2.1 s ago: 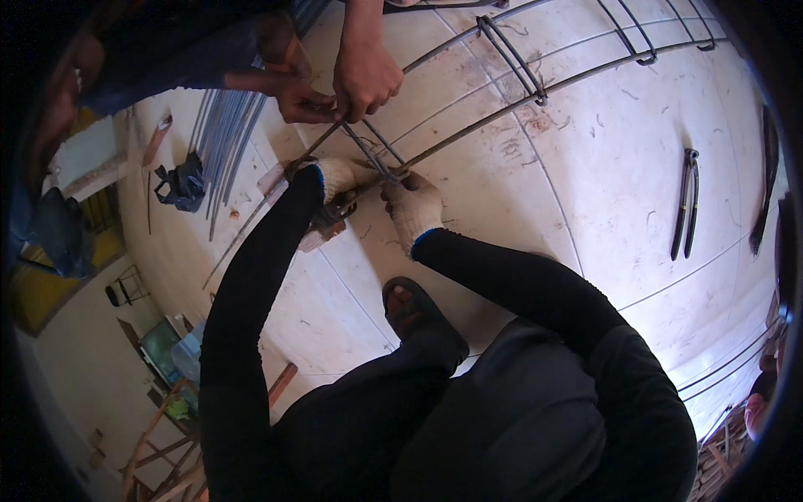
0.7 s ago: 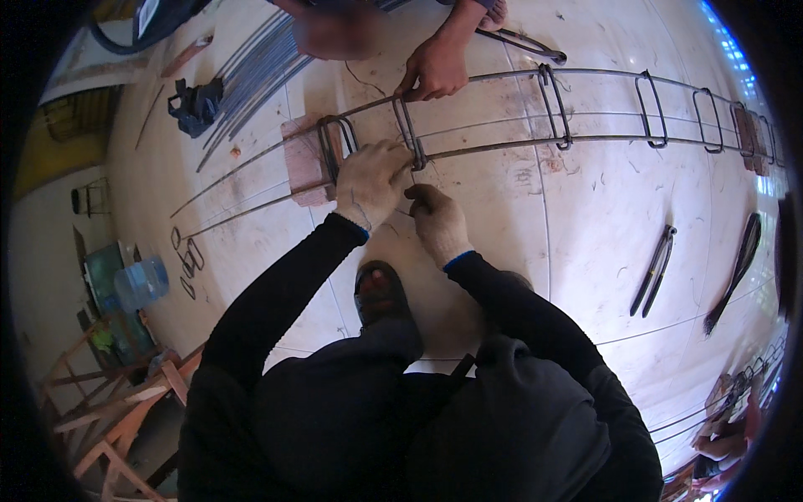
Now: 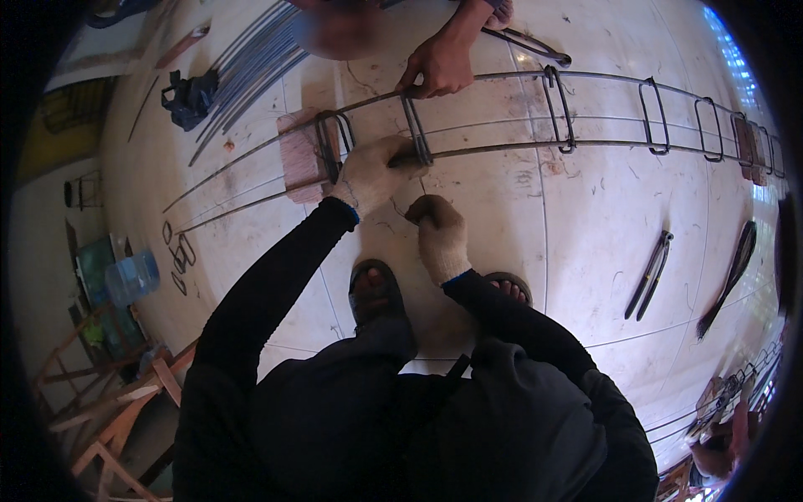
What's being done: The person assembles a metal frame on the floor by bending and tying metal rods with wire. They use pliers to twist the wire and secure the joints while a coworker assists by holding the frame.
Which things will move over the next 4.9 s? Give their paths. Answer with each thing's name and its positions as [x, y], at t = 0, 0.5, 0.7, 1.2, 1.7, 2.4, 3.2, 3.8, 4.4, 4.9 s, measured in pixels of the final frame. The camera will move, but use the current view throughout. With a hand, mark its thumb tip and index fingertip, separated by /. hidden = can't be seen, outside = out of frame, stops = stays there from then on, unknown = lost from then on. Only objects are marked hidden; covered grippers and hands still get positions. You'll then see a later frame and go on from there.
length of thin tie wire: [419, 196] [426, 185] [430, 189] [435, 195] [449, 206] [437, 220] [417, 168] [418, 182] [410, 186] [424, 175]
left hand: [423, 168]/[415, 152] [410, 163]/[407, 151] [411, 163]/[409, 152] [406, 160]/[409, 152] [420, 213]/[425, 194] [414, 170]/[440, 181] [413, 165]/[401, 179] [416, 170]/[408, 180] [395, 176]/[401, 184] [422, 176]/[419, 184]
right hand: [426, 214]/[412, 207] [431, 213]/[421, 211] [439, 220]/[424, 217] [440, 231]/[429, 216] [468, 248]/[441, 221] [431, 265]/[416, 236] [417, 157]/[417, 177] [421, 187]/[423, 186] [419, 185]/[413, 189] [435, 166]/[424, 165]

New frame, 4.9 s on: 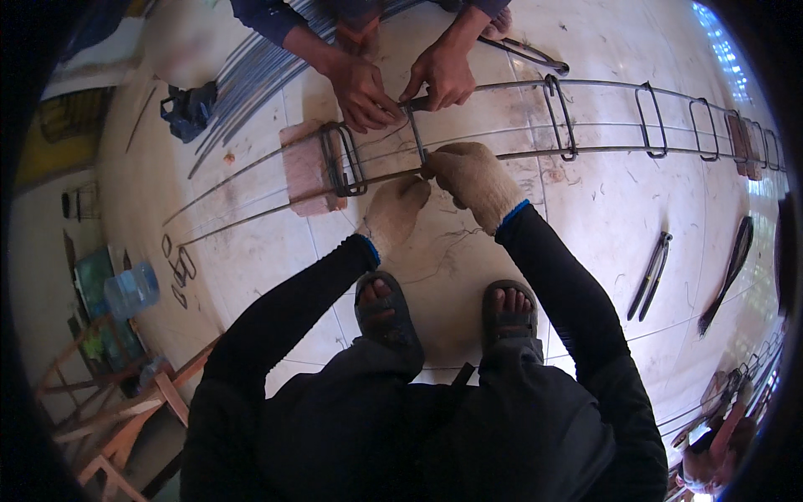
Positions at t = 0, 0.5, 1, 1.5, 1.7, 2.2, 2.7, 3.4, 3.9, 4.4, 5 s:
black wire-cutting pliers: [652, 271] [652, 271] [652, 271] [652, 271] [652, 271] [651, 266] [585, 271] [488, 218] [476, 221] [478, 225] [482, 221]
length of thin tie wire: [429, 186] [432, 189] [418, 217] [422, 246] [419, 242] [458, 229] [460, 258] [473, 239] [470, 267] [448, 296] [462, 296]
left hand: [427, 186]/[423, 194] [422, 160]/[422, 168] [397, 161]/[399, 174] [417, 171]/[420, 179] [394, 172]/[409, 183] [412, 178]/[422, 179] [432, 194]/[441, 196] [446, 199]/[456, 203] [446, 195]/[460, 201] [465, 182]/[502, 202] [467, 178]/[496, 189]
right hand: [441, 177]/[429, 176] [434, 199]/[426, 204] [452, 189]/[454, 171] [422, 197]/[430, 199] [445, 200]/[441, 190] [633, 281]/[644, 283] [572, 298]/[569, 273] [501, 249]/[493, 229] [470, 229]/[487, 239] [478, 223]/[476, 241] [488, 277]/[494, 283]

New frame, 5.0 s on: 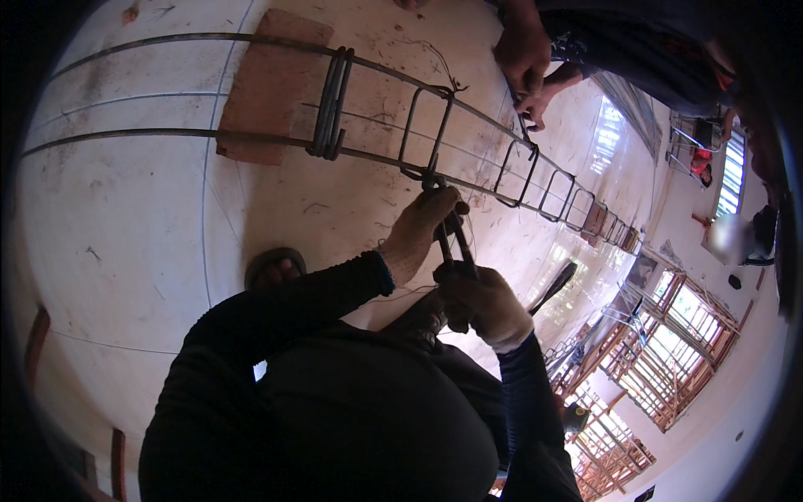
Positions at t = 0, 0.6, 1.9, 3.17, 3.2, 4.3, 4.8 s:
length of thin tie wire: [401, 292] hidden [404, 295] hidden hidden hidden [461, 259]
left hand: [446, 188]/[457, 204] [467, 194]/[468, 210] [443, 222]/[420, 199] [465, 212]/[477, 225] [467, 214]/[478, 226] [468, 205]/[462, 223] [469, 205]/[470, 226]
right hand: [444, 284]/[440, 288] [449, 295]/[483, 259] [437, 276]/[435, 275] [434, 297]/[435, 288] [435, 297]/[435, 288] [427, 279]/[415, 291] [430, 289]/[422, 293]

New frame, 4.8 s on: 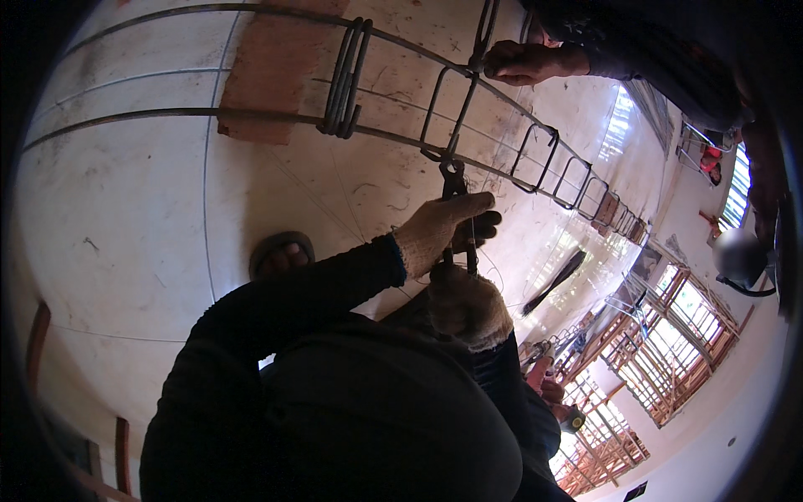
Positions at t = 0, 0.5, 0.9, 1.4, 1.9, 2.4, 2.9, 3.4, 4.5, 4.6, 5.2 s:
black wire-cutting pliers: [458, 223] [453, 225] [440, 217] [484, 224] [490, 226] [478, 221] [466, 225] [464, 215] [507, 266] stops
length of thin tie wire: [477, 246] [462, 257] [450, 265] [436, 275] [444, 263] [435, 264] [429, 264] [451, 257] [449, 294] [445, 295] [472, 318]
left hand: [487, 190]/[487, 211] [480, 190]/[472, 209] [463, 227]/[446, 236] [422, 283]/[405, 285] [395, 255]/[378, 258] [398, 225]/[379, 212] [436, 271]/[412, 255] [452, 266]/[428, 267] [437, 293]/[408, 284] [430, 294]/[402, 286] [449, 319]/[426, 306]
right hand: [442, 276]/[434, 279] [435, 274]/[439, 263] [421, 258]/[443, 251] [489, 259]/[507, 246] [490, 256]/[494, 255] [473, 248]/[477, 242] [457, 257]/[458, 248] [452, 249]/[465, 246] [480, 303]/[488, 306] [473, 306]/[481, 306] [503, 334]/[514, 313]

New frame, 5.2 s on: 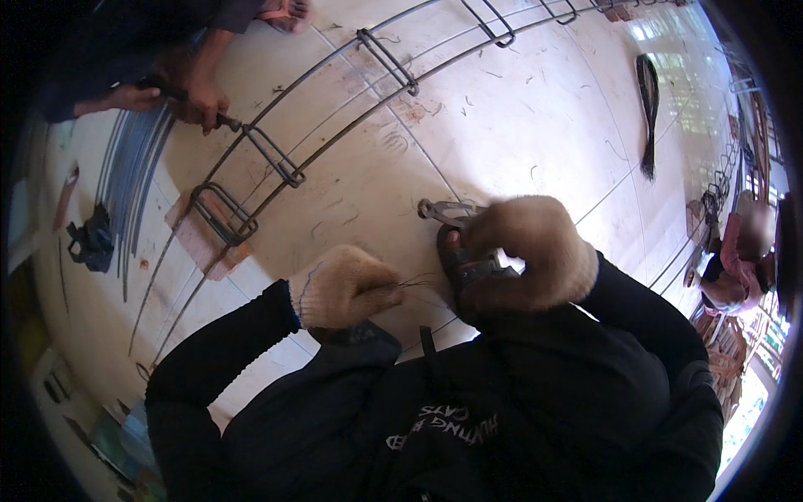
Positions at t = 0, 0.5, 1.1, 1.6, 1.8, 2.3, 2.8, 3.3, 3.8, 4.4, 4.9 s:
black wire-cutting pliers: [457, 215] [450, 212] [488, 212] [536, 151] [547, 162] stops
length of thin tie wire: [420, 282] [372, 223] [369, 225] [377, 223] [409, 257] [449, 146] [537, 64] [483, 74] [468, 69] [362, 148] [382, 161]
left hand: [398, 298]/[382, 295] [354, 263]/[351, 277] [350, 263]/[344, 278] [352, 277]/[339, 287] [379, 296]/[362, 294] [398, 297]/[398, 252] [423, 294]/[422, 301] [417, 209]/[395, 143] [424, 165]/[411, 153] [276, 77]/[308, 61] [322, 93]/[292, 74]
right hand: [480, 276]/[479, 241] [471, 231]/[474, 213] [508, 228]/[495, 217] [518, 165]/[537, 158] [479, 159]/[444, 222] [438, 166]/[424, 183] [509, 70]/[474, 84] [464, 101]/[440, 112] [438, 126]/[427, 114] [428, 156]/[388, 170] [403, 189]/[366, 238]

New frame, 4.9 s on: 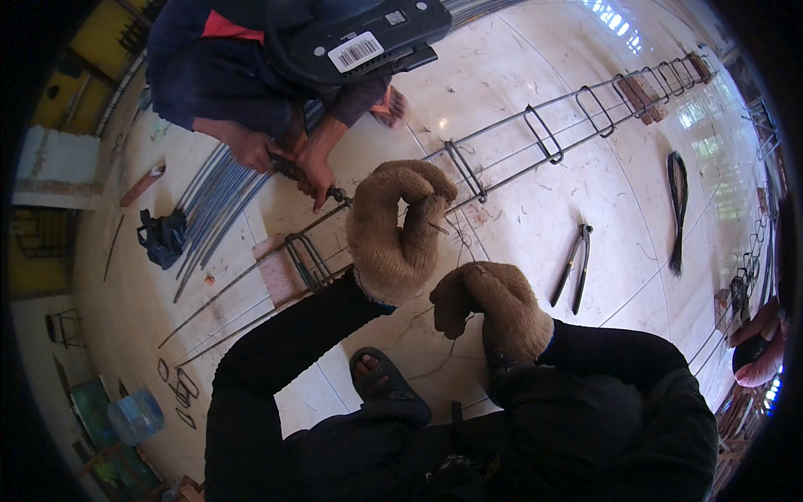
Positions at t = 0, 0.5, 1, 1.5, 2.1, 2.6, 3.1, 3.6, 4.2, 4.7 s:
length of thin tie wire: [464, 245] [479, 235] [486, 227] [445, 240] [447, 215] [460, 221] [450, 217] [425, 315] [513, 226] [551, 260]
left hand: [437, 196]/[424, 181] [426, 196]/[406, 187] [432, 197]/[412, 189] [426, 184]/[409, 171] [423, 174]/[404, 155] [440, 193]/[442, 166] [382, 172]/[383, 201] [401, 212]/[392, 240] [380, 298]/[377, 289] [302, 259]/[302, 272]
right hand: [474, 265]/[440, 298] [486, 259]/[441, 282] [494, 250]/[448, 274] [457, 261]/[435, 243] [465, 238]/[453, 237] [476, 239]/[457, 239] [461, 245]/[451, 236] [450, 308]/[445, 306] [536, 242]/[534, 244] [583, 283]/[589, 291]

